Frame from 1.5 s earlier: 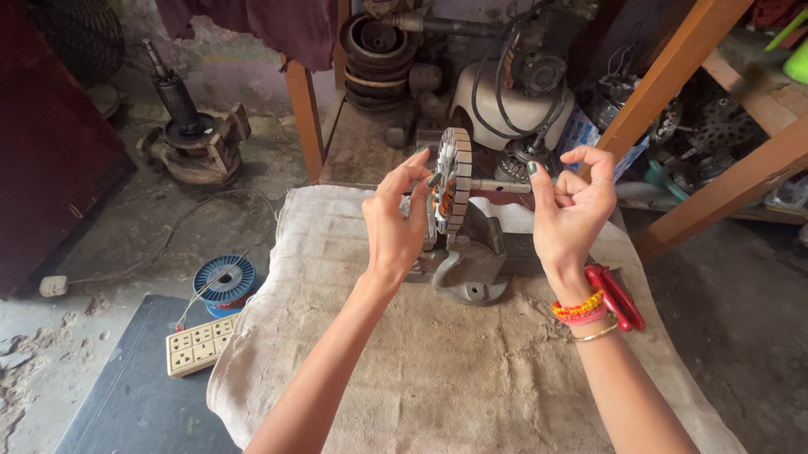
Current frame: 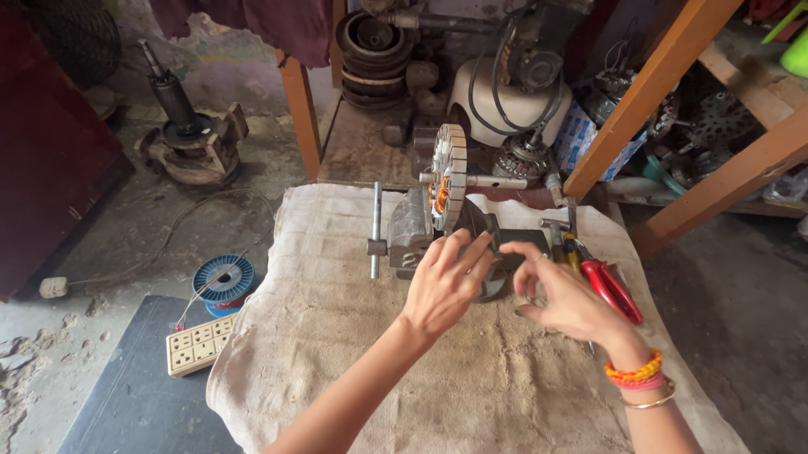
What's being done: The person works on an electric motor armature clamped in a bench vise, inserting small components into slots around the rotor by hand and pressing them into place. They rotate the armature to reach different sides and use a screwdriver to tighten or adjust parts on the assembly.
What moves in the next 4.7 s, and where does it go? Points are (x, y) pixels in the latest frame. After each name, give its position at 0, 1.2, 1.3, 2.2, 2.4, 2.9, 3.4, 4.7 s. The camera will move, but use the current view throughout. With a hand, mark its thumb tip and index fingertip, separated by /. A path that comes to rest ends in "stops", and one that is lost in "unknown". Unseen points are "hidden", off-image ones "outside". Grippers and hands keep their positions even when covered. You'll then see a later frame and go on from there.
thin copper winding wire: (495, 252) (440, 190) (440, 188) (488, 157) (486, 166) (496, 239) (485, 240) (457, 179)
left hand: (474, 270)/(485, 248) (389, 186)/(403, 194) (385, 179)/(399, 185) (431, 176)/(431, 163) (428, 184)/(431, 167) (461, 256)/(485, 233) (460, 257)/(472, 244) (447, 201)/(441, 164)
right hand: (518, 311)/(499, 247) (499, 208)/(479, 150) (506, 207)/(495, 147) (507, 165)/(531, 144) (512, 186)/(518, 162) (509, 274)/(509, 245) (496, 244)/(470, 185) (439, 214)/(465, 176)

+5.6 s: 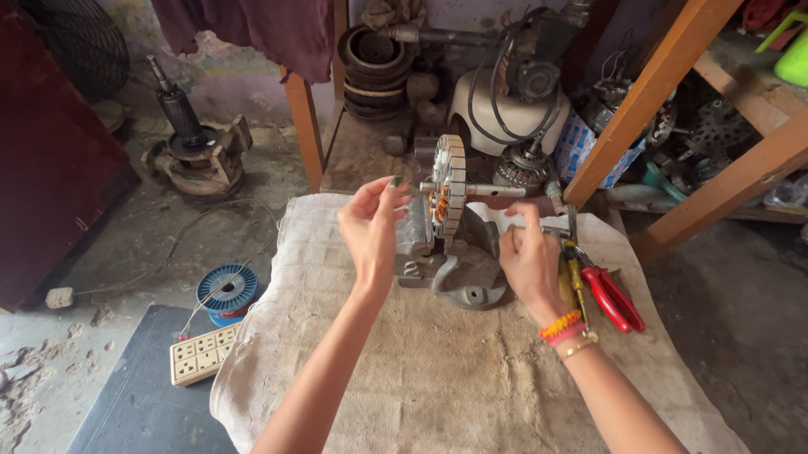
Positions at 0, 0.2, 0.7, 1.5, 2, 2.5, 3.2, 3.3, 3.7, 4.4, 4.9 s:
thin copper winding wire: (486, 209) (479, 227) (482, 256) (444, 208) (432, 202) (489, 166) (488, 180) (488, 182) (492, 241) (463, 233) (445, 206)
left hand: (397, 187)/(396, 174) (437, 242)/(445, 227) (454, 254)/(466, 241) (407, 206)/(418, 205) (409, 191)/(416, 181) (439, 183)/(430, 167) (431, 203)/(430, 179) (431, 204)/(432, 175) (460, 260)/(484, 238) (448, 242)/(460, 236) (406, 200)/(421, 207)
right hand: (507, 232)/(509, 213) (499, 259)/(502, 236) (521, 243)/(510, 194) (494, 233)/(484, 180) (428, 250)/(447, 208) (495, 172)/(526, 158) (505, 182)/(518, 174) (517, 189)/(522, 175) (500, 267)/(509, 243) (504, 240)/(465, 190) (497, 228)/(482, 178)

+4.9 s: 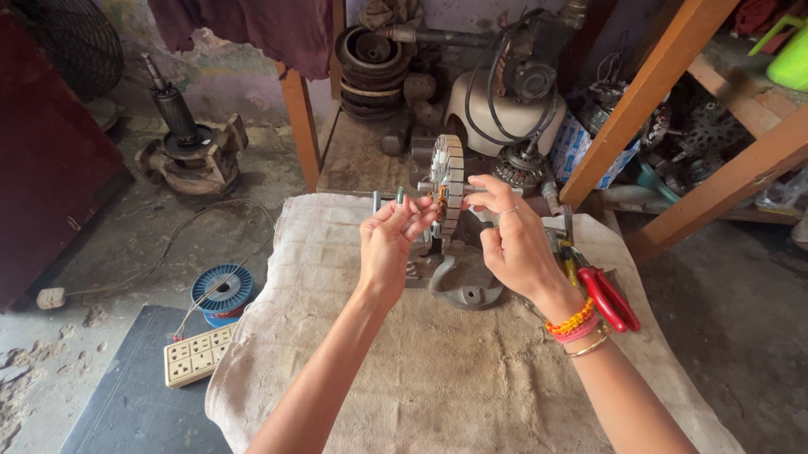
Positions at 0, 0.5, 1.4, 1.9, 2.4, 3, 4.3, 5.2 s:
thin copper winding wire: (442, 206) (437, 189) (477, 189) (476, 207) (472, 230) (452, 224) (481, 168) (483, 254)
left hand: (403, 199)/(418, 207) (428, 191)/(427, 176) (409, 182)/(418, 167) (410, 201)/(413, 170) (458, 247)/(467, 225) (419, 209)/(435, 217) (432, 185)/(432, 173) (456, 262)/(471, 237)
right hand: (494, 228)/(479, 178) (430, 233)/(449, 189) (495, 205)/(501, 188) (493, 229)/(497, 208) (481, 264)/(484, 229) (487, 227)/(480, 179) (494, 174)/(519, 161) (481, 271)/(490, 249)

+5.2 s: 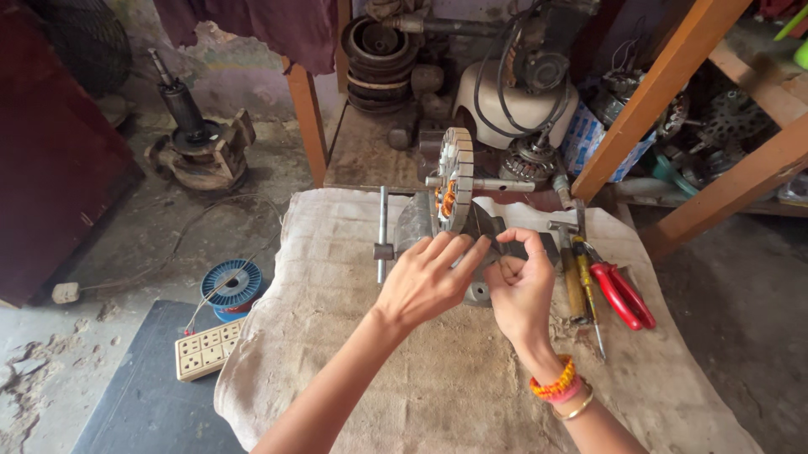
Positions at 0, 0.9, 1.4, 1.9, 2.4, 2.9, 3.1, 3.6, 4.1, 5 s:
thin copper winding wire: (492, 250) (459, 214) (448, 202) (454, 178) (492, 160) (493, 169) (486, 201) (489, 240) (461, 220) (446, 188)
left hand: (465, 257)/(480, 232) (432, 206)/(447, 206) (402, 192)/(413, 186) (443, 181)/(443, 171) (447, 189)/(441, 167) (438, 205)/(436, 174) (421, 217)/(423, 182) (472, 245)/(479, 227) (422, 206)/(436, 209) (436, 199)/(436, 177)
right hand: (491, 266)/(500, 245) (498, 230)/(482, 166) (469, 222)/(479, 184) (443, 222)/(460, 178) (499, 173)/(524, 150) (521, 177)/(531, 162) (505, 221)/(512, 201) (502, 246)/(519, 216) (513, 227)/(500, 180) (441, 233)/(453, 187)

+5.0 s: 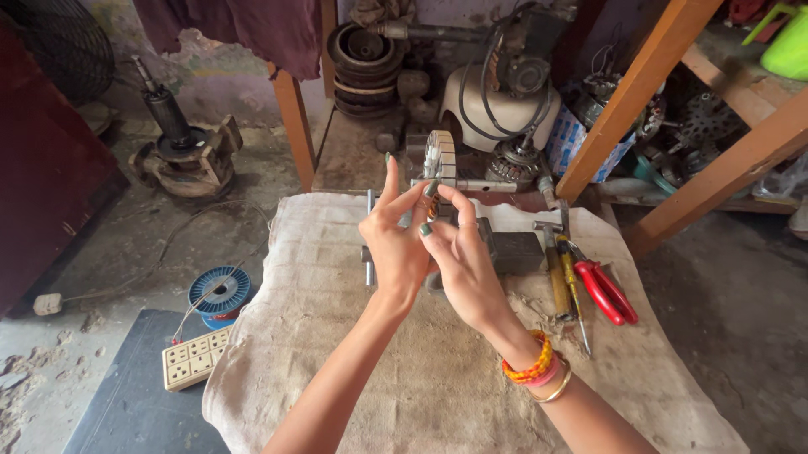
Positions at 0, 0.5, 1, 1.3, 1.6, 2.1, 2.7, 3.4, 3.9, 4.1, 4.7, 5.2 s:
thin copper winding wire: (433, 190) (475, 164) (479, 216) (480, 248) (474, 241) (449, 210) (435, 197) (482, 163) (482, 170) (483, 193) (475, 247) (491, 252)
left hand: (423, 202)/(422, 180) (419, 194)/(417, 167) (407, 209)/(417, 186) (450, 268)/(473, 239) (446, 247)/(460, 232) (410, 208)/(421, 214) (393, 202)/(400, 207) (420, 178)/(417, 171) (422, 186)/(418, 174) (409, 197)/(406, 178) (452, 268)/(469, 245) (446, 266)/(458, 253)
right hand: (428, 234)/(440, 189) (481, 169)/(507, 154) (513, 245)/(512, 224) (479, 284)/(487, 257) (497, 237)/(511, 190) (490, 232)/(471, 182) (477, 233)/(475, 185) (506, 169)/(535, 154) (527, 178)/(526, 165) (534, 218)/(529, 201) (493, 288)/(494, 245) (669, 233)/(624, 183)

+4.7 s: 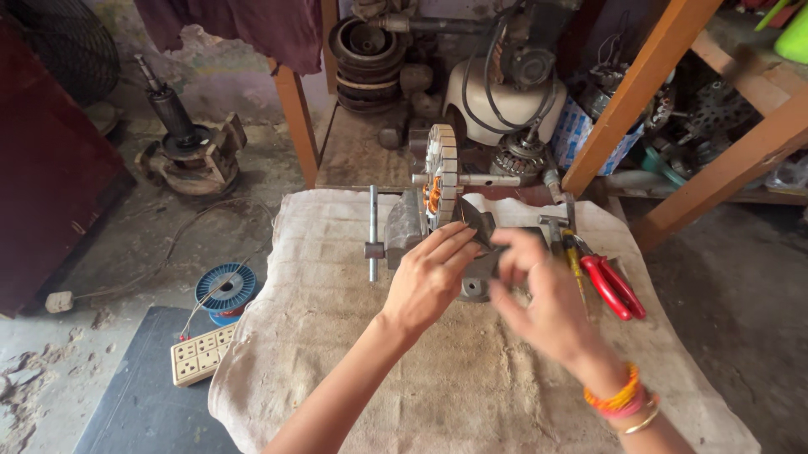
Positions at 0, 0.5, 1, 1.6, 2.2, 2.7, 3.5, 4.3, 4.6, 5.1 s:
thin copper winding wire: (480, 242) (495, 247) (466, 248) (435, 196) (441, 176) (475, 152) (474, 234) (454, 212) (443, 194) (444, 186)
left hand: (457, 263)/(473, 240) (450, 261)/(462, 248) (442, 259)/(456, 246) (391, 194)/(404, 192) (428, 202)/(429, 170) (416, 200)/(422, 171) (454, 259)/(465, 234) (409, 203)/(424, 218) (392, 191)/(404, 202) (434, 194)/(430, 180)
right hand: (498, 283)/(499, 239) (678, 225)/(631, 176) (483, 240)/(458, 214) (486, 216)/(474, 175) (418, 218)/(446, 168) (482, 165)/(500, 147) (479, 278)/(484, 254) (484, 220)/(469, 166) (485, 213)/(480, 167) (432, 221)/(444, 182)

